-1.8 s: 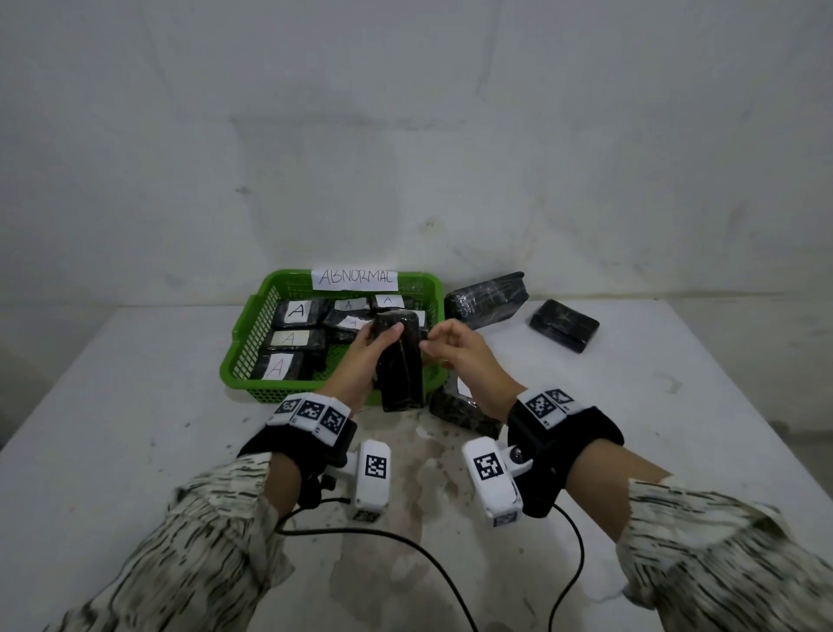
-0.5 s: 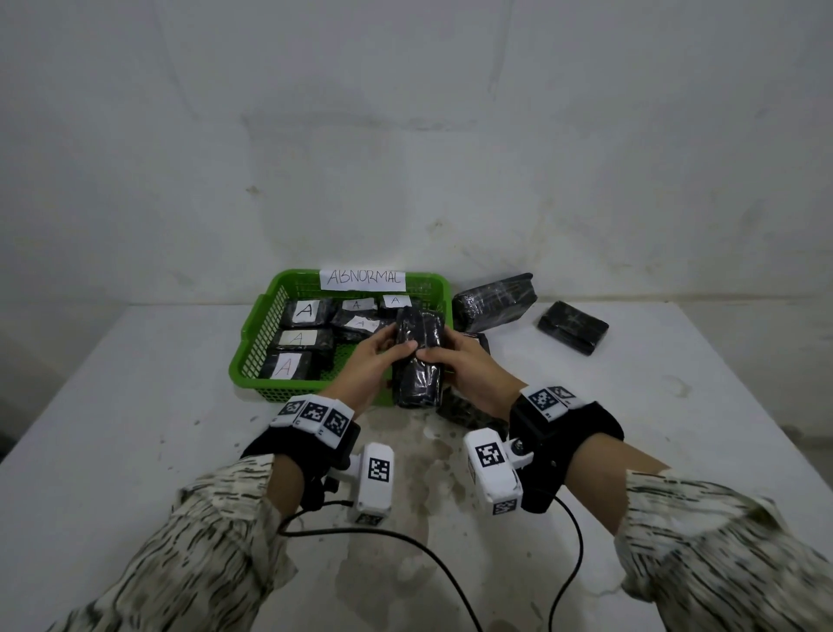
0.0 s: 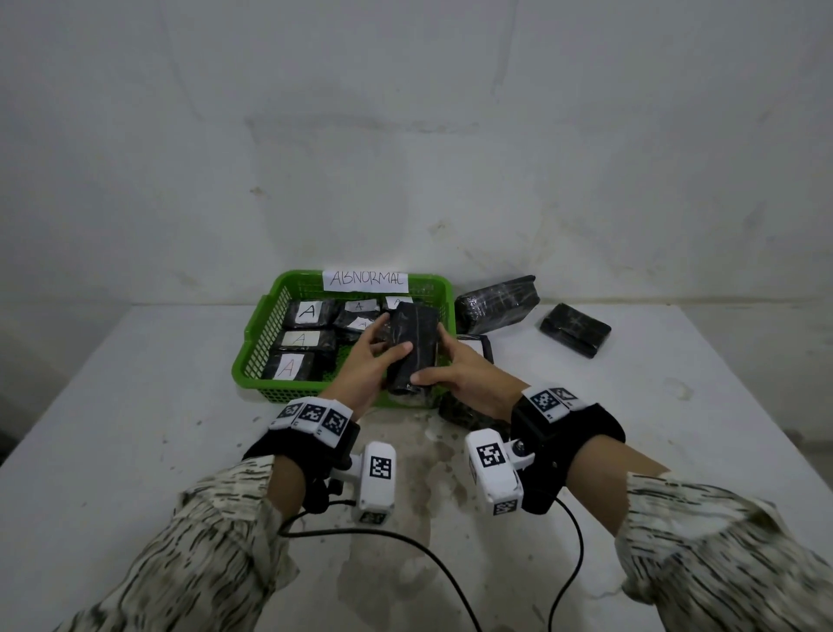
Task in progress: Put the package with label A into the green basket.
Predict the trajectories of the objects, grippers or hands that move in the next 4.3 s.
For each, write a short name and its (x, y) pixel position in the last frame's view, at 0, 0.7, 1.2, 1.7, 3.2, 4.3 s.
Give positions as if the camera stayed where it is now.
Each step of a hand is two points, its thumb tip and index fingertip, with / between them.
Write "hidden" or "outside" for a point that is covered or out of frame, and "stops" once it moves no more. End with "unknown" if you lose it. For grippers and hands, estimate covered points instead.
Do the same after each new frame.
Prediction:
narrow black wrapped package with small label A: (411, 348) (427, 364) (428, 360) (427, 349) (419, 348) (416, 342)
left hand: (410, 348)/(392, 316) (420, 338)/(408, 325) (420, 326)/(414, 316) (426, 342)/(406, 305) (409, 324)/(421, 328) (422, 346)/(405, 324)
right hand: (408, 382)/(407, 327) (435, 329)/(437, 319) (424, 341)/(431, 311) (419, 356)/(417, 343) (441, 316)/(442, 315) (425, 360)/(421, 314)

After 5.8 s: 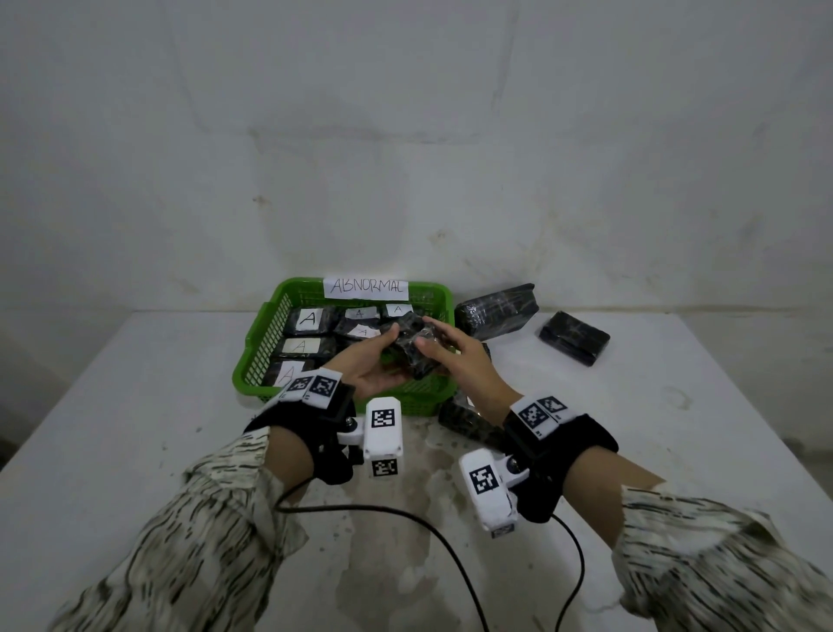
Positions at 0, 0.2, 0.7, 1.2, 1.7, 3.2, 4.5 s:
narrow black wrapped package with small label A: (415, 344) (417, 347) (420, 346) (418, 340) (419, 345) (393, 349) (375, 375)
left hand: (405, 328)/(415, 340) (402, 327)/(414, 344) (402, 330)/(411, 347) (408, 372)/(415, 310) (421, 375)/(422, 325) (354, 331)/(354, 318) (275, 386)/(259, 397)
right hand: (419, 339)/(420, 317) (413, 340)/(417, 316) (416, 376)/(419, 323) (445, 315)/(421, 319) (429, 323)/(420, 327) (417, 380)/(410, 329) (386, 370)/(389, 377)

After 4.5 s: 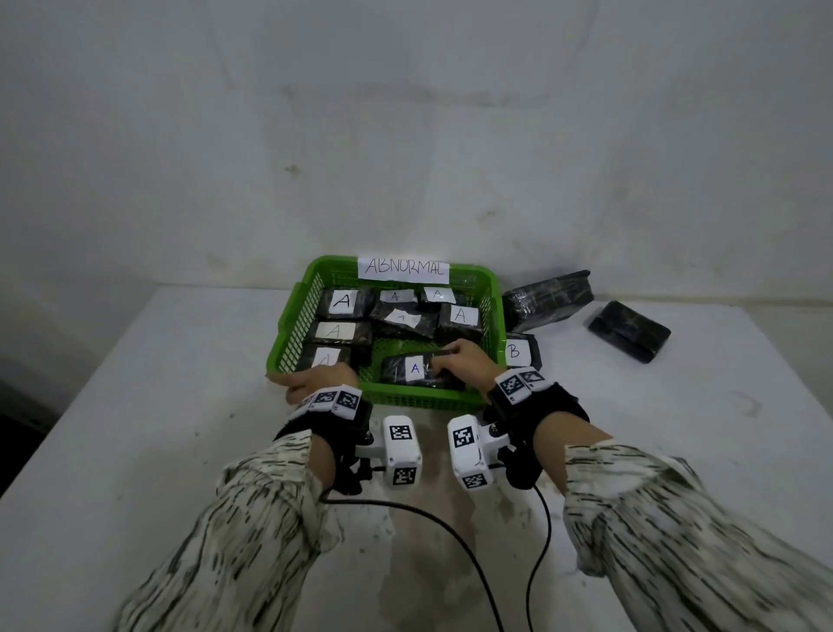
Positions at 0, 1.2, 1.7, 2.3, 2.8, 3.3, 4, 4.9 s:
narrow black wrapped package with small label A: (418, 369) (399, 339) stops
flat black wrapped package with large label A: (629, 331) (629, 331) (628, 321) (595, 341) (549, 356) (490, 393) (483, 379) (491, 364)
left hand: (310, 375)/(293, 384) (399, 345)/(347, 326) (503, 334)/(481, 305) (505, 333)/(488, 306) (525, 308)/(529, 311) (480, 355)/(479, 338) (471, 359)/(459, 342) (480, 373)/(467, 339)
right hand: (429, 363)/(433, 372) (497, 322)/(499, 315) (607, 329)/(627, 312) (570, 328)/(596, 324) (563, 327)/(529, 334) (498, 350)/(470, 360) (478, 374)/(464, 361) (481, 365)/(479, 349)

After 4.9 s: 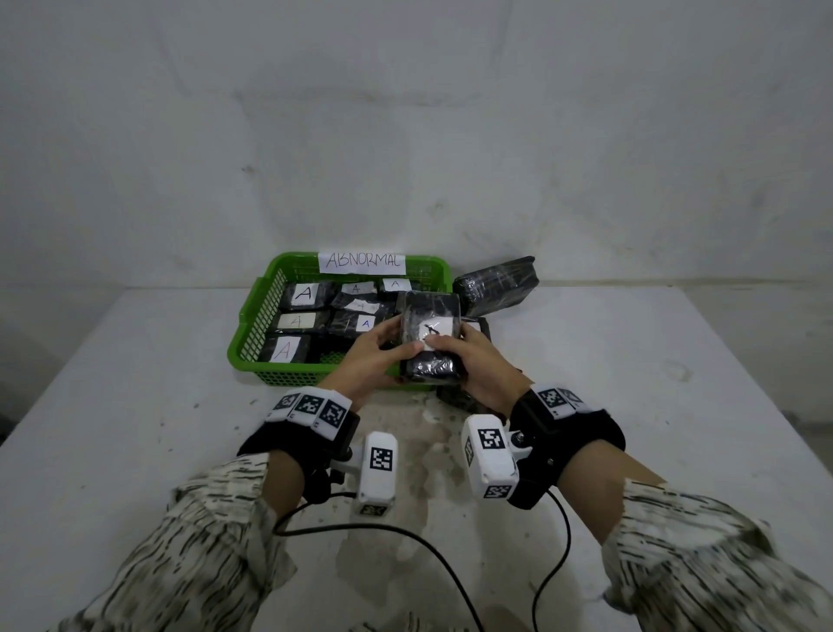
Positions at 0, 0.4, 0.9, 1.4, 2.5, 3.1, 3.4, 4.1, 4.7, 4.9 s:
flat black wrapped package with large label A: (431, 336) (429, 330) (429, 325) (426, 345) (427, 329) (422, 331) (421, 334) (427, 352) (425, 342) (422, 344)
left hand: (422, 344)/(413, 317) (422, 343)/(411, 313) (414, 324)/(413, 298) (421, 320)/(423, 315) (418, 324)/(414, 307) (415, 330)/(409, 315) (414, 333)/(404, 316) (422, 315)/(432, 317) (421, 313)/(432, 321) (424, 320)/(427, 318)
right hand: (422, 338)/(425, 326) (430, 353)/(423, 321) (432, 314)/(432, 289) (436, 310)/(424, 313) (434, 311)/(427, 300) (418, 347)/(419, 302) (417, 355)/(424, 307) (433, 315)/(439, 326) (409, 347)/(407, 318) (407, 358)/(408, 317)

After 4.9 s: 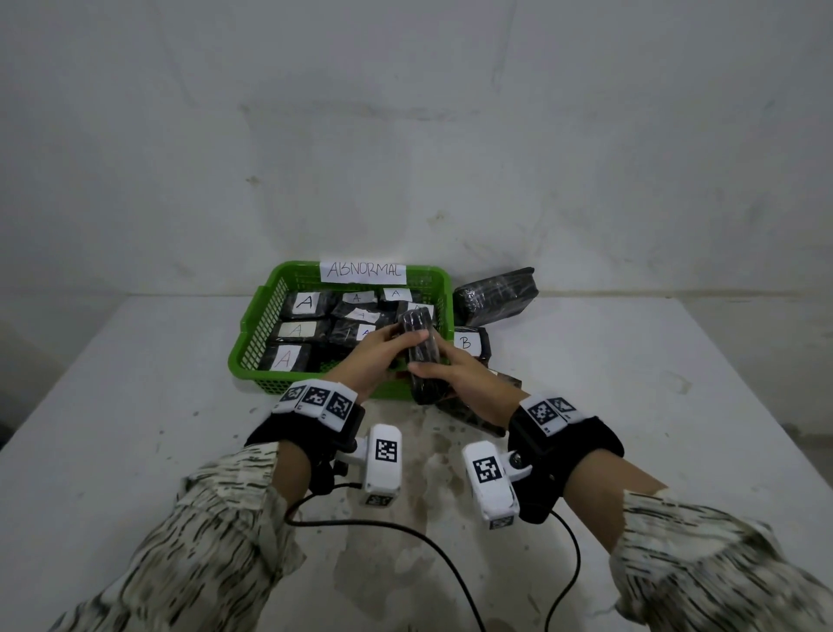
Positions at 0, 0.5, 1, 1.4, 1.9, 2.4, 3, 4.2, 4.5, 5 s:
flat black wrapped package with large label A: (422, 354) (416, 347) (421, 349) (430, 364) (430, 357) (417, 350) (414, 356) (399, 346) (398, 339) (423, 345)
left hand: (424, 330)/(427, 328) (422, 345)/(423, 334) (397, 326)/(406, 317) (412, 319)/(430, 328) (412, 325)/(417, 324) (418, 332)/(415, 318) (404, 325)/(412, 335) (380, 314)/(414, 342) (405, 339)/(368, 296) (442, 376)/(437, 317)
right hand: (407, 368)/(408, 327) (417, 374)/(407, 333) (423, 358)/(435, 314) (435, 320)/(434, 334) (425, 327)/(417, 321) (420, 344)/(419, 321) (415, 353)/(413, 335) (414, 345)/(404, 333) (426, 360)/(411, 334) (432, 321)/(414, 317)

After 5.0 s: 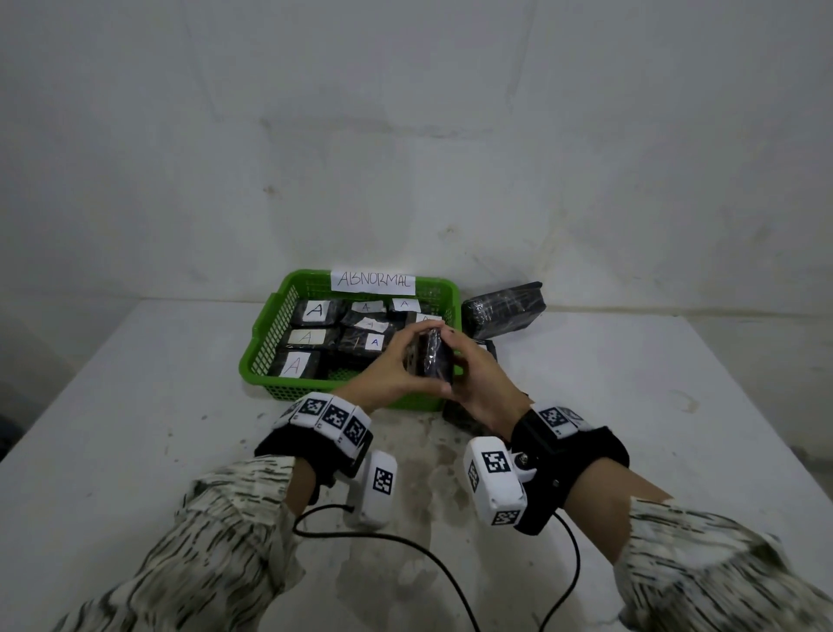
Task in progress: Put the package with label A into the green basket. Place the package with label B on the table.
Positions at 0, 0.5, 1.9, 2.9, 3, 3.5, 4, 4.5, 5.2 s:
flat black wrapped package with large label A: (432, 356) (428, 356) (393, 353) (349, 362) (351, 364) (360, 368) stops
black wrapped package with label B: (480, 414) (480, 414) (480, 414) (480, 414) (480, 414) (480, 414) (481, 412) (497, 353) (444, 358)
left hand: (451, 387)/(446, 329) (426, 330)/(434, 325) (303, 364)/(272, 362) (344, 383)/(285, 358) (326, 375)/(271, 370) (385, 364)/(352, 345) (443, 381)/(433, 392) (450, 326)/(446, 331) (431, 325)/(423, 314)
right hand: (441, 332)/(424, 328) (426, 356)/(423, 325) (415, 340)/(432, 332) (372, 368)/(408, 351) (377, 370)/(410, 350) (436, 344)/(439, 344) (472, 406)/(495, 402) (478, 344)/(496, 334) (441, 334)/(430, 331)

